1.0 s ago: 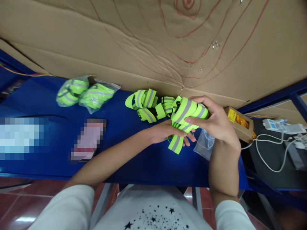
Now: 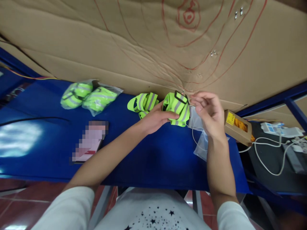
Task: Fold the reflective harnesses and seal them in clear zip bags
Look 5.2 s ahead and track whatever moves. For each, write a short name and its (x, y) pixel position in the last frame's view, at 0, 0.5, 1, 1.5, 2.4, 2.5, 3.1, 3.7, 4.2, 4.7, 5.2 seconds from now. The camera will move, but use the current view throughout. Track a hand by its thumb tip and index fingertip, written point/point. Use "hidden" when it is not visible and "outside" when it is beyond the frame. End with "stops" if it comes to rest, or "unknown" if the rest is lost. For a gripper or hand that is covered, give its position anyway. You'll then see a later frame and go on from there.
neon yellow reflective harness: (177, 109) (177, 108) (164, 123) (161, 125) (162, 129) (163, 129) (171, 140) (170, 151) (156, 133) (153, 140) (172, 165)
clear zip bag: (202, 146) (202, 146) (202, 146) (191, 146) (175, 156) (175, 156) (178, 140) (176, 129) (182, 133) (173, 158) (181, 165)
left hand: (182, 118)/(182, 105) (179, 112)/(174, 101) (166, 125)/(167, 120) (164, 126)/(164, 120) (165, 129)/(161, 125) (165, 129)/(161, 125) (167, 144)/(173, 135) (166, 155)/(174, 156) (157, 135)/(157, 127) (153, 145)/(150, 132) (166, 167)/(171, 156)
right hand: (194, 110)/(194, 95) (178, 108)/(181, 97) (185, 132)/(184, 122) (185, 142)/(182, 140) (173, 140)/(170, 136) (174, 139)/(170, 135) (180, 133)/(181, 127) (181, 138)/(178, 136) (184, 134)/(187, 125) (174, 147)/(176, 137) (180, 148)/(175, 144)

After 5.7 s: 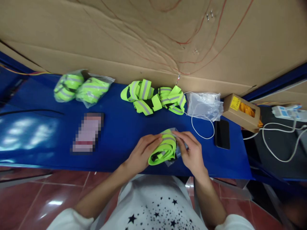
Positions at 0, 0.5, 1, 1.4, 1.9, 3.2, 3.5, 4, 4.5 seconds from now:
neon yellow reflective harness: (163, 148) (161, 137) (169, 128) (169, 141) (168, 140) (165, 141) (163, 143) (157, 144) (157, 137)
clear zip bag: (174, 148) (180, 161) (169, 152) (162, 159) (160, 150) (164, 140) (163, 139) (156, 139) (158, 132)
left hand: (157, 149)/(162, 139) (167, 144)/(166, 133) (168, 133)/(171, 124) (172, 138)/(176, 137) (174, 140)/(177, 129) (166, 125)/(171, 124) (164, 120)/(171, 124) (166, 123)/(167, 127) (158, 113)/(166, 117)
right hand: (179, 139)/(172, 133) (174, 143)/(172, 127) (175, 127)/(173, 119) (173, 135)/(167, 128) (176, 142)/(168, 133) (175, 128)/(177, 129) (180, 127)/(178, 128) (177, 139)/(182, 138) (178, 126)/(178, 122)

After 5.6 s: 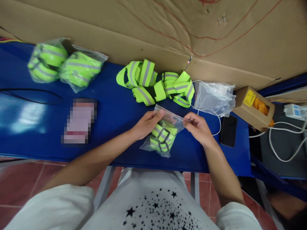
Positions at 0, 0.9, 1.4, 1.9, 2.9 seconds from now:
neon yellow reflective harness: (163, 136) (165, 147) (166, 150) (166, 156) (166, 151)
clear zip bag: (163, 131) (165, 141) (165, 146) (166, 152) (166, 149)
left hand: (167, 111)/(174, 119) (176, 128)/(178, 124) (178, 133)/(181, 123) (180, 142)/(179, 139) (175, 126)/(171, 127)
right hand: (183, 122)/(185, 125) (177, 125)/(179, 126) (175, 128)/(176, 130) (172, 130)/(172, 131) (174, 129)/(173, 128)

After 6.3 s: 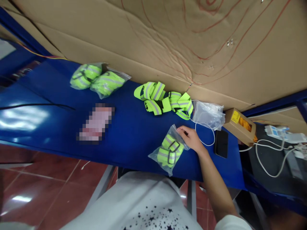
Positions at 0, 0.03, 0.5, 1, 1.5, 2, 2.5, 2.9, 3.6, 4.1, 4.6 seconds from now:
neon yellow reflective harness: (170, 151) (170, 151) (172, 152) (162, 155) (107, 78) (106, 78) (100, 79) (96, 81) stops
clear zip bag: (169, 150) (169, 150) (171, 151) (161, 153) (108, 72) (107, 73) (100, 70) (98, 75) stops
neon yellow reflective harness: (152, 97) (152, 97) (152, 97) (152, 97) (152, 97) (152, 97) (152, 97) (156, 97) (171, 125) (179, 125) (178, 116)
right hand: (178, 130)/(177, 134) (178, 130)/(177, 134) (178, 130)/(178, 133) (168, 137)/(168, 138) (185, 130)/(182, 128) (179, 136)/(176, 134) (180, 135)/(176, 134) (181, 134)/(178, 129) (177, 131)/(181, 117) (180, 131)/(185, 111) (198, 108)/(193, 106)

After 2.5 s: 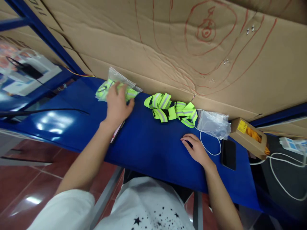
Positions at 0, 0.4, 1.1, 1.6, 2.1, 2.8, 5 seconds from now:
neon yellow reflective harness: (160, 106) (162, 105) (175, 131) (182, 131) (182, 122) (183, 126) hidden
left hand: (138, 102)/(133, 87) (162, 114)/(164, 112) (171, 135)/(174, 125) (173, 139)/(174, 136) (182, 110)/(194, 99) (184, 120)/(186, 113) unknown
right hand: (184, 141)/(181, 140) (185, 141)/(182, 135) (181, 137)/(185, 124) (183, 136)/(187, 118) (200, 115)/(195, 114) (191, 118)/(191, 104) unknown

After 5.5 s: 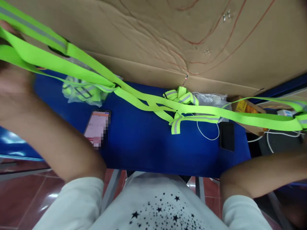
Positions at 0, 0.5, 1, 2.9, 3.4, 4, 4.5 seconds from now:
neon yellow reflective harness: hidden (170, 114) (176, 118) (184, 122) (179, 116) (187, 131) (175, 131)

